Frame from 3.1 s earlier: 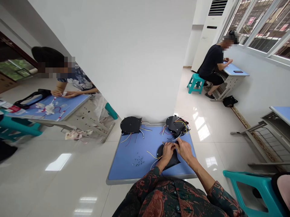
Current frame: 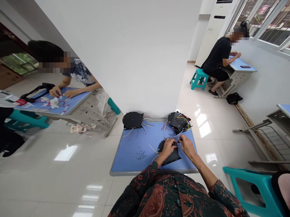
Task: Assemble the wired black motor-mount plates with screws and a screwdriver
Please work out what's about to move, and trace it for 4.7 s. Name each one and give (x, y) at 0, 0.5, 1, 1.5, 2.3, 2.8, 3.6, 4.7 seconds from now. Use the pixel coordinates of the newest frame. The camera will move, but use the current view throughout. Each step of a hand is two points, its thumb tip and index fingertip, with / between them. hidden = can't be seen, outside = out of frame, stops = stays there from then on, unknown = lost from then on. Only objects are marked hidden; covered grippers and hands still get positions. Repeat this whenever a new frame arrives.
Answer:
left hand: (175, 146)/(176, 143) (175, 142)/(177, 144) (175, 144)/(176, 144) (176, 144)/(176, 146) (175, 148)/(176, 142) (165, 165)/(170, 156) (167, 148)/(174, 143) (171, 143)/(173, 140)
right hand: (181, 141)/(178, 139) (178, 143)/(174, 141) (178, 143)/(176, 142) (176, 142)/(176, 142) (181, 142)/(179, 141) (183, 145)/(178, 145) (180, 139)/(178, 139) (177, 139)/(173, 139)

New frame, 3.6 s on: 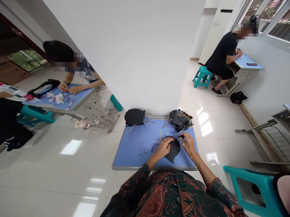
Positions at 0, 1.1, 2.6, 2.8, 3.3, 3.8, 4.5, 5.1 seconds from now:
left hand: (168, 145)/(175, 141) (172, 141)/(174, 137) (175, 137)/(176, 139) stops

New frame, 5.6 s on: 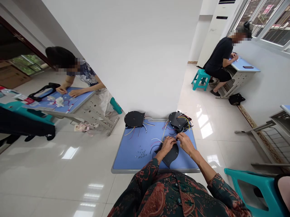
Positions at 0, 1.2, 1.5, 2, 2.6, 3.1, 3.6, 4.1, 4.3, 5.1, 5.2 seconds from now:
black-handled screwdriver: (177, 138) (180, 140) (176, 140) (183, 140) (180, 143) (176, 137) (178, 141) (181, 144) stops
left hand: (175, 142)/(176, 143) (158, 142)/(158, 143) (138, 153)/(139, 154) (173, 156)/(176, 155) (153, 151)/(154, 152) (148, 155)/(147, 154) (161, 154)/(161, 152) (159, 146)/(161, 145) (159, 146)/(161, 145) (159, 145)/(161, 145) (161, 144)/(162, 140)
right hand: (180, 139)/(176, 139) (181, 139)/(181, 139) (177, 139)/(177, 139) (184, 139)/(183, 139) (182, 141)/(181, 141) (177, 138)/(176, 137) (179, 141)/(177, 140) (182, 144)/(180, 143) stops

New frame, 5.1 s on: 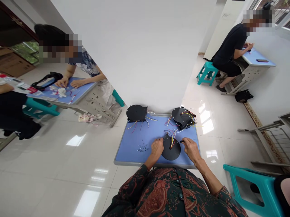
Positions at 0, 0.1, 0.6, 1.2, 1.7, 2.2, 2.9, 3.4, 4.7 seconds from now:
left hand: (161, 141)/(163, 140) (164, 140)/(164, 136) (179, 141)/(180, 143) (178, 141)/(179, 144) (179, 141)/(179, 143) (178, 142)/(180, 143) (179, 141)/(178, 144) (176, 142)/(180, 142) (179, 144)/(178, 143)
right hand: (183, 141)/(181, 142) (183, 141)/(181, 142) (183, 141)/(179, 141) (180, 141)/(178, 141) (182, 141)/(180, 141) (184, 141)/(179, 142) (182, 138)/(181, 136) (187, 142)/(181, 141) (190, 142)/(190, 143)

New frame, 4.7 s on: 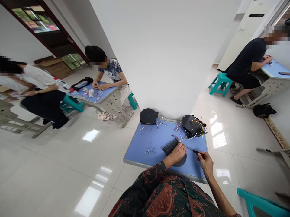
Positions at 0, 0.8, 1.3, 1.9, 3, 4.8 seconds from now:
black-handled screwdriver: (195, 151) (191, 158) (191, 159) (188, 156) (189, 157) hidden
left hand: (187, 152)/(186, 152) (185, 150)/(184, 149) (148, 152)/(149, 152) (168, 148)/(168, 146) (167, 149)/(167, 150) unknown
right hand: (199, 152)/(199, 153) (191, 161)/(194, 159) (191, 162)/(194, 160) (185, 160)/(184, 161) (184, 161)/(186, 161) (182, 152)/(184, 152)

